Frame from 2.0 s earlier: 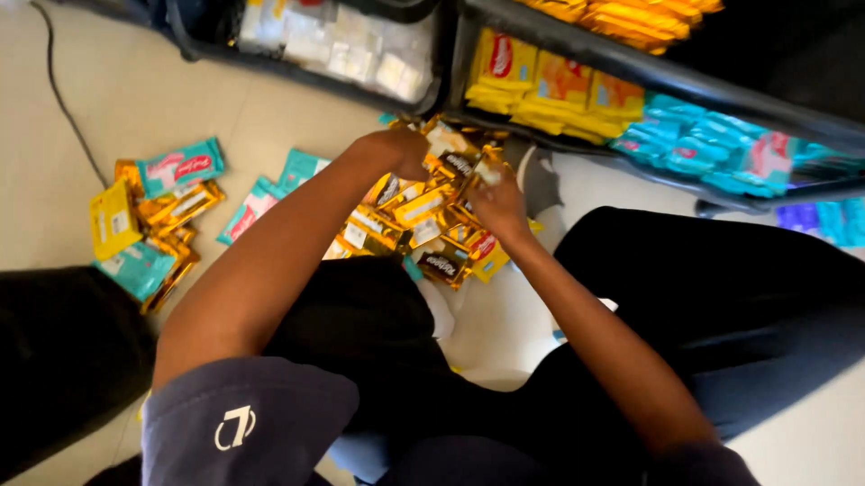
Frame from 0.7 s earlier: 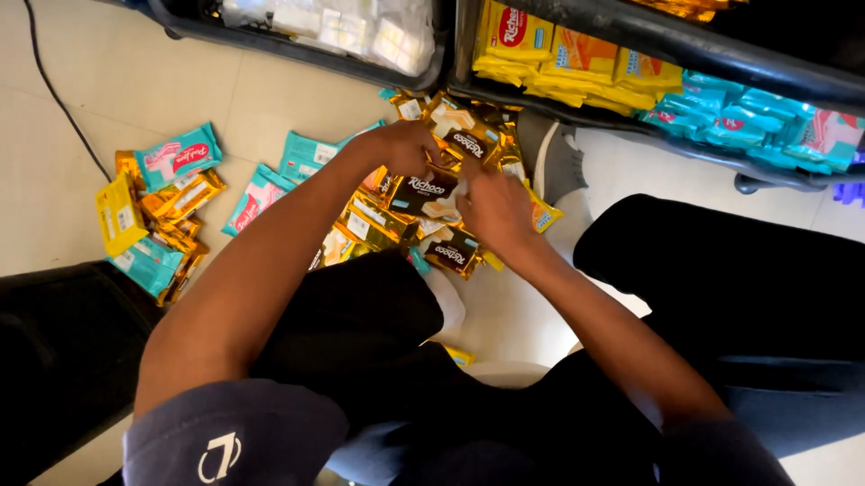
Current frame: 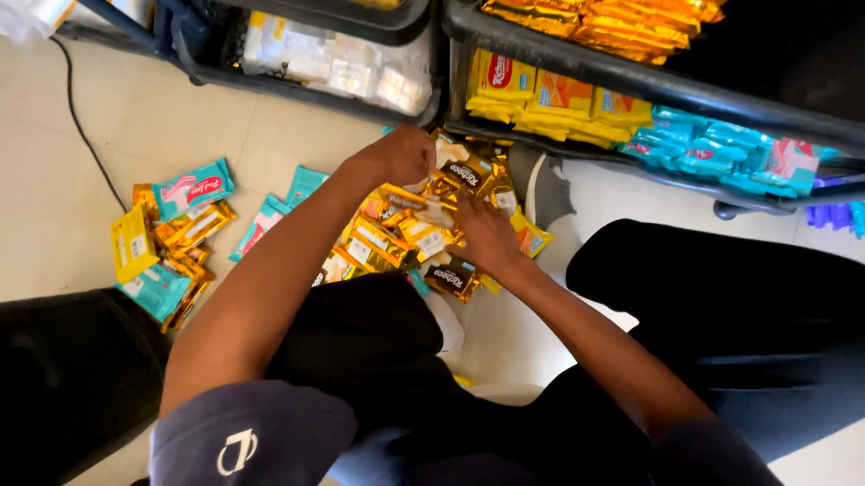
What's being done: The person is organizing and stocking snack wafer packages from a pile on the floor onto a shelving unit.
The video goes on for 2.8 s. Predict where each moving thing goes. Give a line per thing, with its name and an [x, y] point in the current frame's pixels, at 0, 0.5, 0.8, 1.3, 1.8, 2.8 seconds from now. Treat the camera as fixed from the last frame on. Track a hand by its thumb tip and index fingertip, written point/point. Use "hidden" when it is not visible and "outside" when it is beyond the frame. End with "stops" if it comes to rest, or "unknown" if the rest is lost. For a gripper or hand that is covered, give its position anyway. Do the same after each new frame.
gold and brown Richoco wafer pack: [427, 229] [430, 223] [432, 228] [440, 237] [469, 172] outside
left hand: [427, 169]/[433, 171] [418, 212]/[428, 193] [412, 242]/[431, 224] [425, 241]/[438, 231] [430, 257]/[446, 236] [566, 88]/outside
right hand: [450, 247]/[461, 197] [430, 246]/[439, 206] [443, 230]/[448, 207] [449, 231]/[452, 238] [488, 203]/[497, 195] [621, 21]/outside

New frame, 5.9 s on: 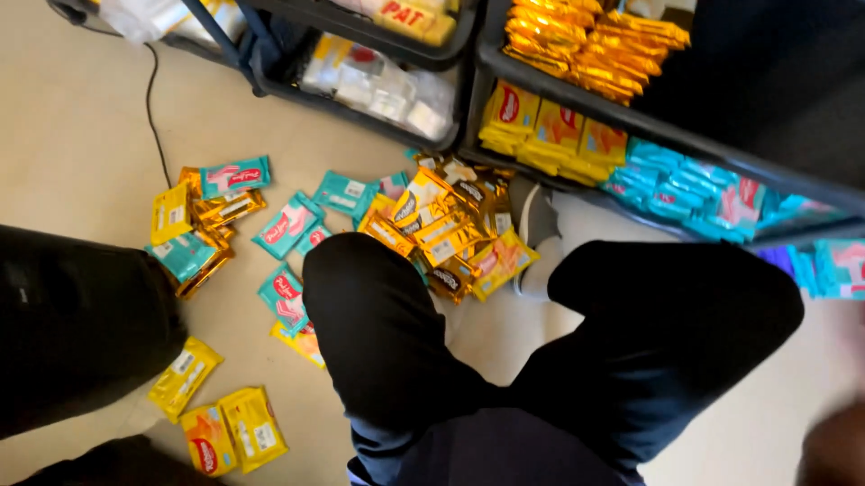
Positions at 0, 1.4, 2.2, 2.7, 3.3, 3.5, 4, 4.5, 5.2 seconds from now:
gold and brown Richoco wafer pack: [449, 238] [450, 224] [456, 162] [555, 66] outside outside outside outside outside
left hand: [146, 366]/[198, 348] [424, 236]/[421, 222] [405, 185]/[419, 160] [493, 115]/[500, 97] outside outside [598, 31]/outside [586, 14]/outside [576, 14]/outside
right hand: [701, 196]/[682, 165] [473, 213]/[478, 205] [491, 157]/[492, 139] [549, 138]/[601, 54] outside [642, 4]/outside [641, 10]/outside [653, 4]/outside [638, 19]/outside

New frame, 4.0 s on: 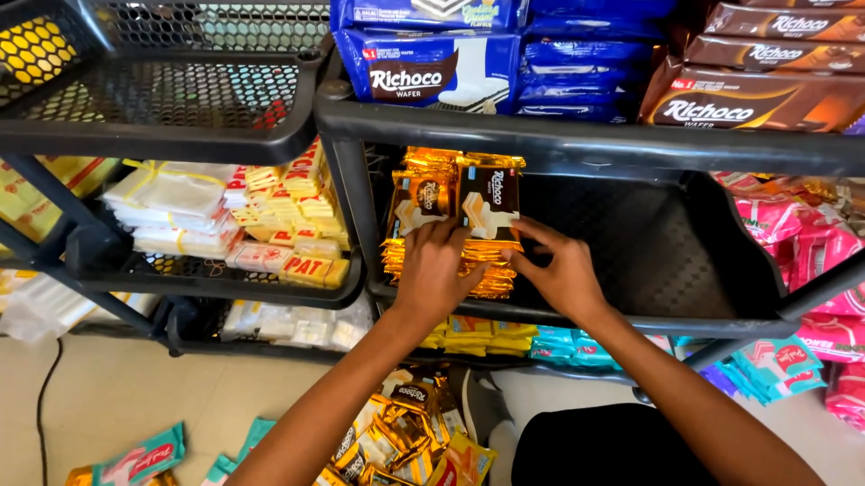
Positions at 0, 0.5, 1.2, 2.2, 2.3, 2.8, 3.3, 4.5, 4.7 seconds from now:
gold and brown Richoco wafer pack: hidden hidden hidden hidden hidden [399, 444] [400, 437] [405, 420] [402, 418]
left hand: [482, 270]/[467, 230] [468, 260]/[466, 233] [462, 259]/[465, 231] [431, 387]/[426, 374] [411, 388]/[406, 376] [384, 417]/[370, 407] [383, 425]/[393, 412] [389, 424]/[387, 416] [388, 428]/[391, 420]
right hand: [507, 253]/[514, 222] [514, 248]/[516, 225] [508, 260]/[512, 230] [459, 314]/[451, 316] [458, 330]/[449, 333] [418, 441]/[423, 401] [425, 459]/[429, 425] [427, 421]/[442, 380] [431, 415]/[459, 358]

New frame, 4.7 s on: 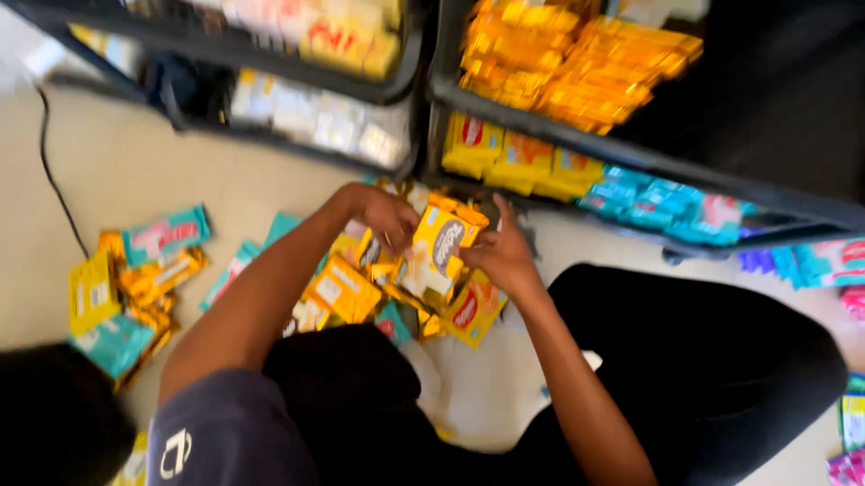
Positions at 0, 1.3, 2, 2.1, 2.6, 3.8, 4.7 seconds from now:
gold and brown Richoco wafer pack: [439, 250] outside outside outside stops
left hand: [408, 255]/[411, 248] [485, 50]/outside [478, 73]/[488, 3] [478, 75]/outside [488, 94]/outside [456, 154]/[474, 143] [408, 238]/[404, 226]
right hand: [459, 250]/[496, 197] [545, 14]/outside [537, 22]/[553, 2] outside [600, 47]/outside [544, 76]/[546, 85] [428, 267]/[440, 243]

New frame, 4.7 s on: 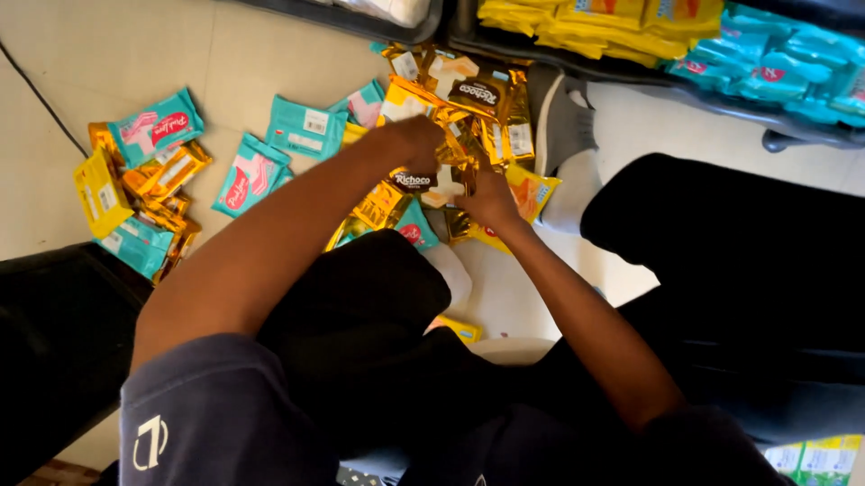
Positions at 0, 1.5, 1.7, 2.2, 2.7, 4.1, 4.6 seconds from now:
gold and brown Richoco wafer pack: [430, 184] [501, 167] [535, 156] outside outside outside outside
left hand: [429, 169]/[424, 154] [433, 190]/[468, 127] [465, 268]/[471, 202] [625, 49]/outside outside outside outside
right hand: [454, 201]/[468, 172] [523, 172]/[516, 128] [566, 171]/[557, 102] [748, 11]/outside outside outside outside

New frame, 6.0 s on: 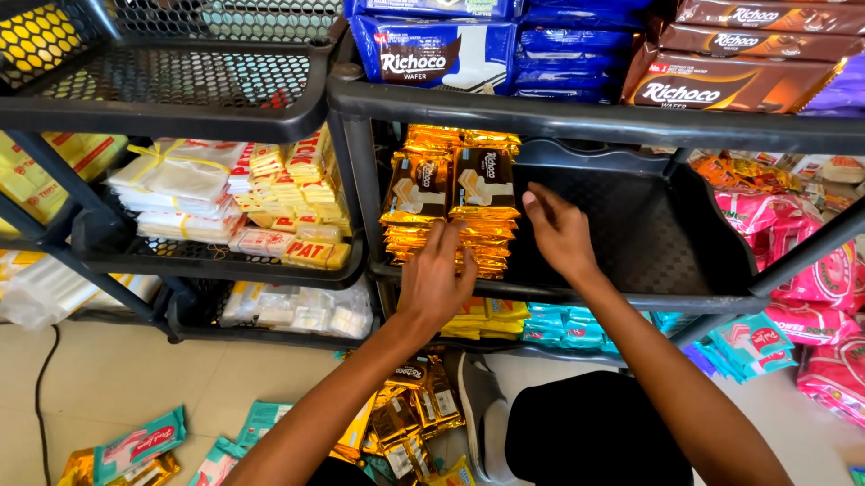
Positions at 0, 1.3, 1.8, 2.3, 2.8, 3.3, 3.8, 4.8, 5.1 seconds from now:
gold and brown Richoco wafer pack: [408, 460] [435, 431] [421, 430] [423, 426] [425, 377] [448, 314] [409, 153] [407, 162] [408, 161]
left hand: [468, 254]/[463, 226] [372, 362]/[370, 349] [374, 422]/[372, 414] [368, 430]/[390, 402] [384, 376]/[392, 360] [402, 329]/[415, 318] [396, 190]/[402, 188] [395, 207]/[384, 186] [396, 215]/[387, 191]
right hand: [528, 198]/[532, 188] [428, 438]/[443, 416] [414, 448]/[426, 404] [417, 411]/[405, 406] [432, 369]/[423, 340] [471, 286]/[474, 245] [430, 237]/[425, 194] [422, 208]/[423, 202] [424, 209]/[425, 200]

